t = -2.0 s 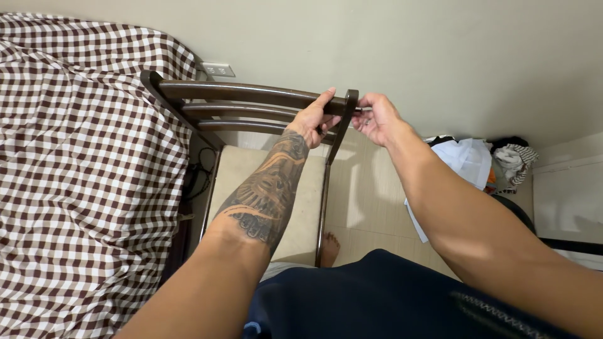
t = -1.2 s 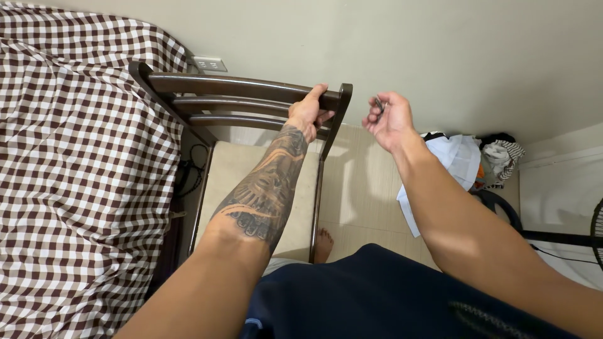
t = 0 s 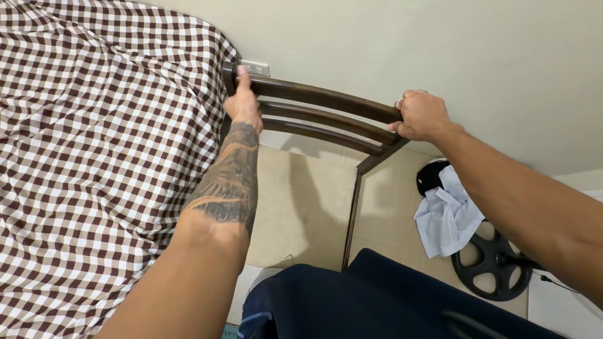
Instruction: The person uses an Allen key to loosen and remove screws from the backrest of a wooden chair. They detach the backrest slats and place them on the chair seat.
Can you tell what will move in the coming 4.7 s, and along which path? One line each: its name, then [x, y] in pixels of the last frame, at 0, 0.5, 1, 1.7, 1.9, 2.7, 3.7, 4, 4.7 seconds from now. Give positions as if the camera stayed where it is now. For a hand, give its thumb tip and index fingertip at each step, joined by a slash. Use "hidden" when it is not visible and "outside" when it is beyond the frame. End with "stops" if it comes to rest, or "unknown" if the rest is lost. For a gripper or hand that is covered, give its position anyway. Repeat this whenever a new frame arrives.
wooden chair with beige seat: [301, 174] [303, 172] [333, 153] stops
silver Allen key: [291, 259] [291, 259] [291, 259] [291, 259] [312, 244] [407, 177] [431, 149] [424, 143] [427, 142]
black screw: hidden hidden [401, 110] [289, 183] [291, 176] [283, 201] stops
black screw: hidden hidden hidden [289, 186] [291, 177] [292, 198] stops
left hand: [241, 64]/[254, 86] [250, 89]/[241, 78] [239, 75]/[217, 68] [286, 182]/[294, 185] [288, 180]/[289, 174] [363, 145]/[361, 146] [383, 135]/[384, 137] [390, 137]/[392, 139] [387, 136]/[391, 142]
right hand: [390, 129]/[402, 112] [387, 131]/[401, 116] [383, 127]/[395, 102] [303, 248]/[315, 242] [309, 246]/[310, 242] [404, 166]/[405, 165] [407, 145]/[409, 145] stops

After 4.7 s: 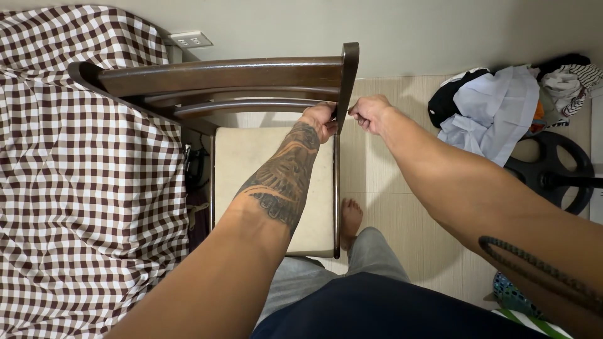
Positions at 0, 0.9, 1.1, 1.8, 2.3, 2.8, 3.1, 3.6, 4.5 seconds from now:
silver Allen key: [352, 113] [356, 115] [354, 112] [355, 117] [358, 99] [354, 117] [354, 115] [354, 112] [375, 97]
left hand: [333, 103]/[338, 109] [334, 100]/[339, 108] [332, 101]/[338, 108] [338, 96]/[342, 100] [336, 102]/[341, 107] [341, 110]/[348, 115] [343, 130]/[347, 137] [330, 107]/[349, 112] [336, 118]/[348, 117]
right hand: [351, 112]/[353, 113] [352, 112]/[352, 113] [350, 112]/[348, 110] [353, 117]/[352, 121] [358, 95]/[359, 87] [351, 119]/[356, 112] [361, 100]/[357, 103] [357, 104]/[359, 100] [372, 101]/[373, 99]

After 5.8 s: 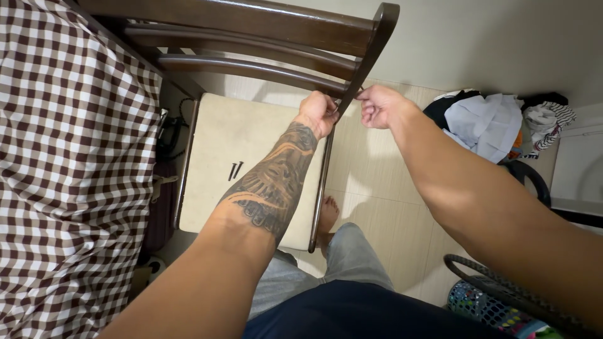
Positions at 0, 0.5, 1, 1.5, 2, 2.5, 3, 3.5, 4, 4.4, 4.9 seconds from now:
silver Allen key: [371, 109] [364, 113] [368, 96] [366, 105] [365, 99] [360, 116] [365, 118] [367, 112] [366, 117] stops
right hand: [355, 96]/[357, 97] [357, 97]/[355, 96] [355, 98]/[356, 103] [360, 100]/[359, 98] [355, 93]/[355, 102] [357, 97]/[358, 95] [359, 94]/[358, 93] [373, 92]/[358, 97] [358, 86]/[358, 98] stops

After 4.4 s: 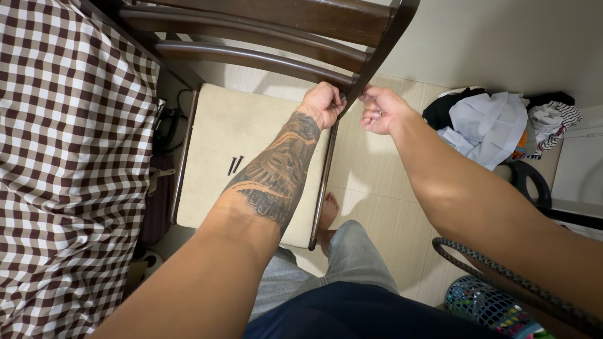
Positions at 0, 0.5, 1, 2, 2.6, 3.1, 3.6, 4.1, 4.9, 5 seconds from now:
silver Allen key: [371, 119] [372, 119] [371, 117] hidden hidden [241, 121] [163, 44] [165, 28] [173, 32] [176, 34]
black screw: [365, 93] [368, 93] [366, 95] [360, 123] [285, 129] [284, 141] [283, 151] stops
left hand: [339, 97]/[336, 89] [339, 97]/[337, 89] [339, 98]/[336, 90] [336, 101]/[333, 95] [242, 129]/[249, 127] [224, 126]/[220, 119] [169, 52]/[169, 53] [169, 38]/[166, 38] [177, 41]/[174, 45] [181, 45]/[176, 47]
right hand: [365, 90]/[363, 93] [366, 87]/[364, 95] [364, 90]/[367, 96] [367, 123]/[372, 128] [285, 126]/[289, 134] [252, 109]/[249, 111] [190, 66]/[198, 63] [190, 65]/[196, 68] [189, 67]/[209, 53] [188, 65]/[207, 51]

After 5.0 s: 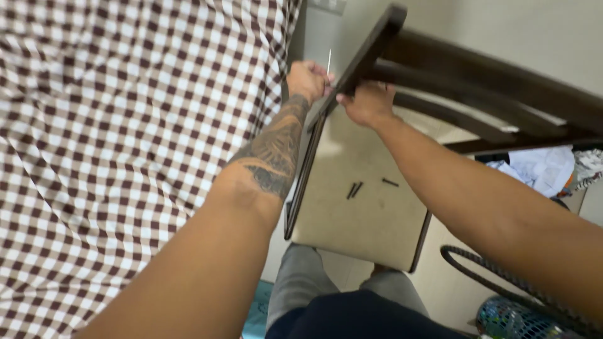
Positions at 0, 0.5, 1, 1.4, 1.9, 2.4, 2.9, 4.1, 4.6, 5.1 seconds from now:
wooden chair with beige seat: [391, 141] [402, 139] [402, 131] [399, 125] stops
silver Allen key: [329, 65] [334, 63] [333, 50] [338, 54] [340, 56] [341, 60] [332, 84] [329, 82] [340, 58] [330, 81]
left hand: [330, 76]/[325, 77] [335, 73]/[333, 76] [336, 64]/[332, 69] [336, 68]/[330, 74] [337, 72]/[329, 77] [342, 58]/[333, 76] [326, 83]/[326, 92] [328, 79]/[329, 94] [340, 58]/[343, 57] [324, 97]/[327, 104]
right hand: [339, 98]/[354, 84] [343, 97]/[345, 91] [344, 95]/[345, 86] [344, 94]/[348, 90] [345, 96]/[349, 93] [345, 96]/[346, 90] [344, 95]/[349, 91] [363, 97]/[357, 93] stops

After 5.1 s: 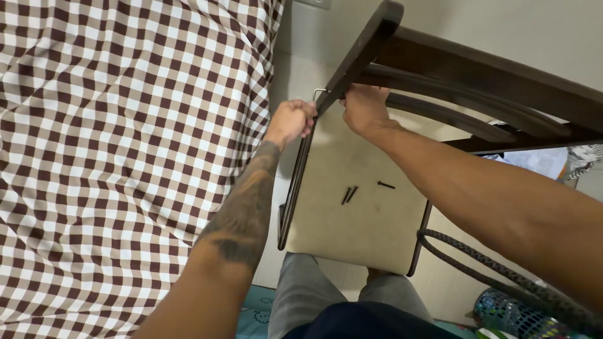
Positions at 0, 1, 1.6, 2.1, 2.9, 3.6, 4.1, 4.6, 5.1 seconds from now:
silver Allen key: [316, 95] [313, 91] [321, 142] [327, 178] stops
left hand: [311, 109]/[314, 115] [305, 85]/[312, 89] [316, 155]/[312, 159] [323, 79]/[328, 74] [316, 80]/[326, 85] [311, 83]/[317, 83] [313, 67]/[315, 82] [321, 63]/[313, 85] [318, 70]/[314, 74]
right hand: [348, 104]/[343, 102] [347, 106]/[341, 103] [344, 102]/[339, 97] [345, 102]/[335, 90] [343, 103]/[341, 95] [340, 97]/[342, 86] [339, 96]/[341, 86] [341, 92]/[341, 84] [340, 93]/[336, 83]

